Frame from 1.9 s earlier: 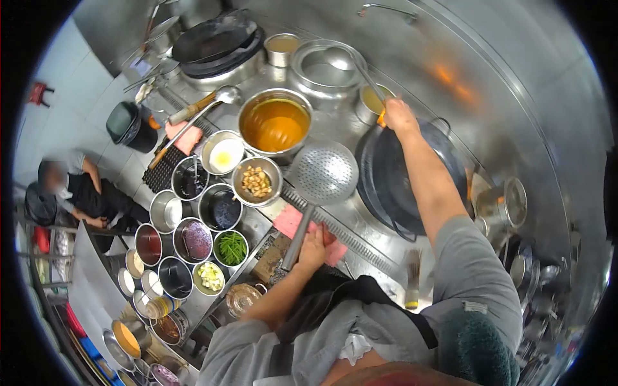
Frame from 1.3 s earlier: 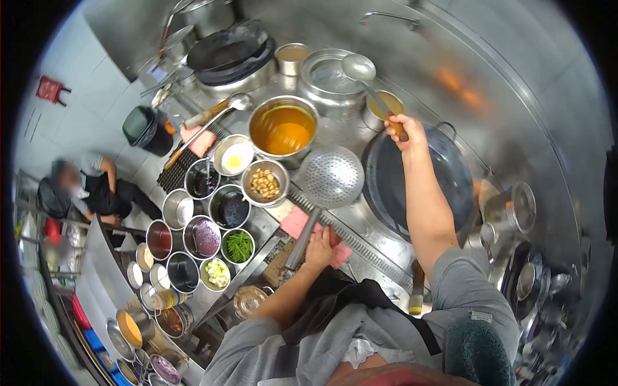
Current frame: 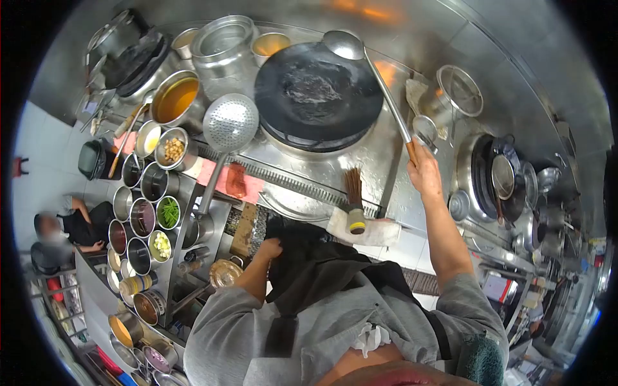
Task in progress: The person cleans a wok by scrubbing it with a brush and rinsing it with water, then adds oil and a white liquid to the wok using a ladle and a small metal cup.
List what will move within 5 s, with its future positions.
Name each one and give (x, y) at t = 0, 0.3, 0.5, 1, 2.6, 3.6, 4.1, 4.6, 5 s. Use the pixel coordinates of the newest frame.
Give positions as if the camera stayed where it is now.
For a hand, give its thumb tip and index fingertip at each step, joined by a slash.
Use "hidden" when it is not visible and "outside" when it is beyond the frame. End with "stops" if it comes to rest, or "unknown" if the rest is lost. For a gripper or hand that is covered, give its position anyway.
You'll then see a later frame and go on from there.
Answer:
long steel ladle with wooden handle: (381, 87) (288, 40) (224, 29) (201, 43) (203, 43) (257, 26) (200, 46) (242, 28) (359, 78)
left hand: (281, 248)/(278, 245) (245, 274)/(244, 274) (237, 261)/(237, 259) (225, 276)/(228, 278) (217, 271)/(218, 268) (217, 241)/(218, 245) (219, 281)/(222, 274) (219, 257)/(221, 254) (226, 257)/(232, 252)
right hand: (414, 162)/(415, 137) (336, 95)/(334, 71) (261, 52)/(257, 41) (218, 46)/(219, 47) (222, 50)/(223, 51) (286, 61)/(281, 42) (216, 52)/(219, 53) (270, 48)/(272, 47) (377, 134)/(380, 118)

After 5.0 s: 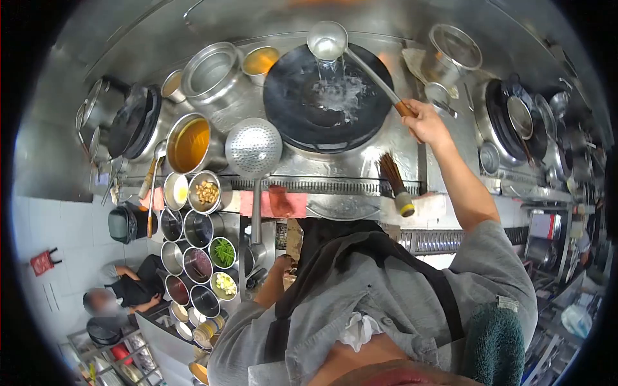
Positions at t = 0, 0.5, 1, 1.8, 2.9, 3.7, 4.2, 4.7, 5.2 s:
long steel ladle with wooden handle: (372, 74) (426, 125) (423, 122) (422, 124) (415, 140) stops
bamboo wok brush: (396, 184) (396, 184) (396, 184) (396, 184) (398, 146) (386, 158) stops
small steel cup: (436, 96) (436, 96) (436, 96) (436, 96) (436, 96) (441, 106) (379, 169) (344, 171) (346, 174)
small flat metal utensil: (445, 107) (445, 107) (445, 107) (445, 107) (445, 107) (444, 123) (399, 179) (362, 168) (356, 168)
left hand: (289, 274)/(293, 268) (295, 266)/(296, 262) (287, 264)/(287, 260) (297, 268)/(297, 264) (433, 159)/(432, 159) (430, 111)/(430, 116) (367, 172)/(367, 175) (331, 176)/(329, 178) (330, 173)/(325, 173)
right hand: (404, 122)/(401, 104) (427, 180)/(433, 162) (428, 179)/(433, 159) (422, 181)/(426, 162) (428, 202)/(430, 195) (465, 226)/(469, 220) (403, 180)/(407, 172) (374, 170)/(373, 169) (371, 168)/(370, 170)

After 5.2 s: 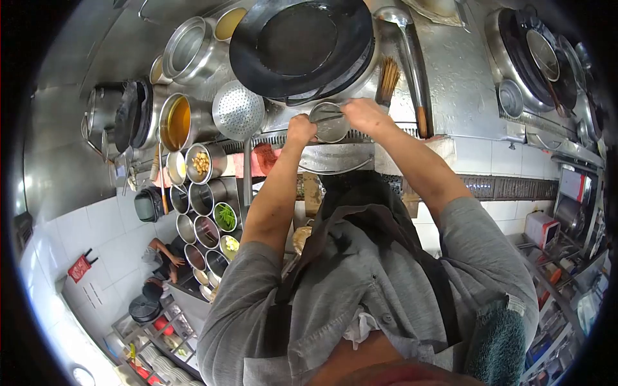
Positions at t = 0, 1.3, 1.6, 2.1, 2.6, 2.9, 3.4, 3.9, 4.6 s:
small steel cup: (328, 123) (313, 129) (243, 125) (163, 66) (189, 51) (182, 51) (170, 59) (180, 58) (173, 53)
small flat metal utensil: (330, 116) (395, 143) (382, 134) (377, 136) (391, 160) (395, 150) (403, 130) (412, 149) (427, 144)
left hand: (311, 124)/(307, 125) (299, 126)/(294, 125) (229, 137)/(230, 140) (159, 75)/(164, 75) (185, 51)/(187, 53) (174, 56)/(175, 55) (165, 72)/(163, 72) (184, 49)/(185, 50) (164, 60)/(166, 62)
right hand: (352, 113)/(353, 115) (400, 147)/(403, 145) (388, 142)/(395, 141) (381, 146)/(391, 144) (386, 174)/(399, 173) (385, 163)/(396, 163) (392, 142)/(401, 143) (397, 163)/(410, 166) (412, 162)/(420, 164)

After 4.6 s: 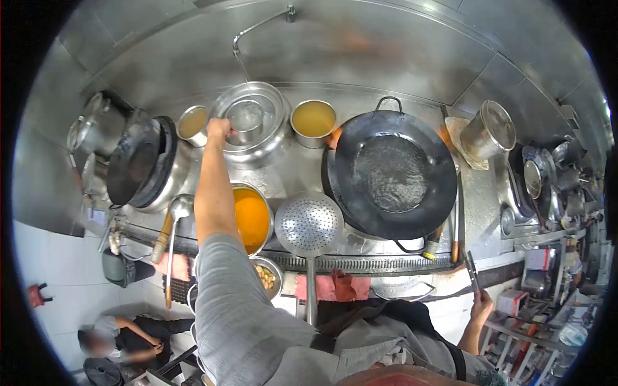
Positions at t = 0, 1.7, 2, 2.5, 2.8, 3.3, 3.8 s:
small steel cup: (243, 120) (481, 193) stops
small flat metal utensil: (472, 273) (490, 204) stops
steel pot of white starch slurry: (207, 269) (207, 269) (207, 269) (214, 268) (212, 262) (173, 214) (222, 147)
left hand: (229, 124)/(231, 128) (474, 249)/(472, 244) (415, 315)/(410, 309) (221, 297)/(229, 300) (211, 286)/(215, 282) (165, 236)/(167, 240) (205, 149)/(204, 144)
right hand: (478, 291)/(479, 290) (456, 341)/(455, 339) (461, 320)/(459, 319) (432, 307)/(429, 306) (418, 303)/(416, 300) (421, 318)/(420, 316) (423, 325)/(423, 320)

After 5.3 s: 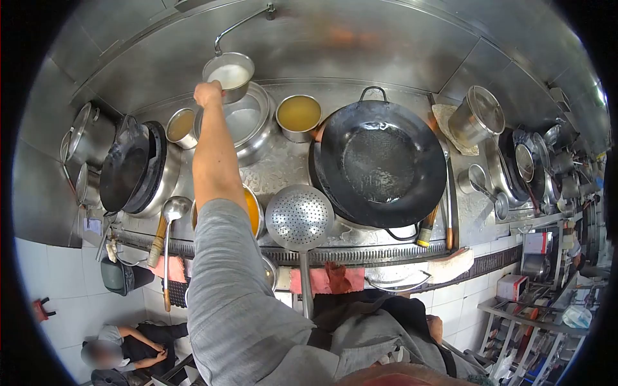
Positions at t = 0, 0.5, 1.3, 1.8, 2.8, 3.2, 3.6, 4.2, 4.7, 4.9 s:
steel pot of white starch slurry: (229, 76) (236, 125) (239, 125) (231, 85) (230, 79) (238, 69) (219, 87) (158, 203) (190, 269) (195, 274)
left hand: (215, 85)/(214, 89) (221, 118)/(221, 114) (235, 126)/(233, 123) (217, 92)/(220, 95) (213, 88)/(216, 90) (221, 81)/(224, 81) (201, 96)/(205, 98) (143, 217)/(143, 218) (180, 281)/(181, 286) (190, 285)/(190, 291)
right hand: (425, 321)/(425, 316) (420, 323)/(419, 317) (419, 318)/(419, 312) (420, 324)/(419, 319) (420, 324)/(419, 318) (421, 328)/(421, 322) (419, 323)/(418, 317) (416, 302)/(415, 300) (422, 295)/(420, 291) (424, 292)/(423, 288)

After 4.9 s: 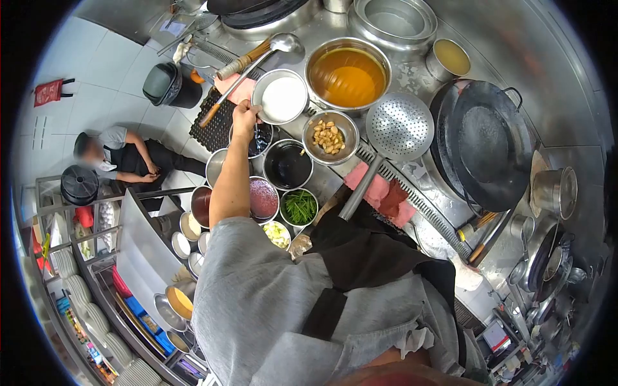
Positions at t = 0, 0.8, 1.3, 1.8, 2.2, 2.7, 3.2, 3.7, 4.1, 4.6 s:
steel pot of white starch slurry: (280, 96) (273, 57) (378, 4) (419, 22) (427, 37) (419, 15) outside outside outside outside
left hand: (261, 106)/(255, 111) (249, 64)/(248, 67) outside (410, 11)/(412, 9) (422, 29)/(423, 27) (408, 4)/(403, 1) outside outside outside outside
right hand: (432, 276)/(432, 274) (429, 276)/(429, 275) (420, 298)/(421, 294) (418, 304)/(418, 301) (425, 299)/(425, 294) (420, 301)/(421, 297) stops

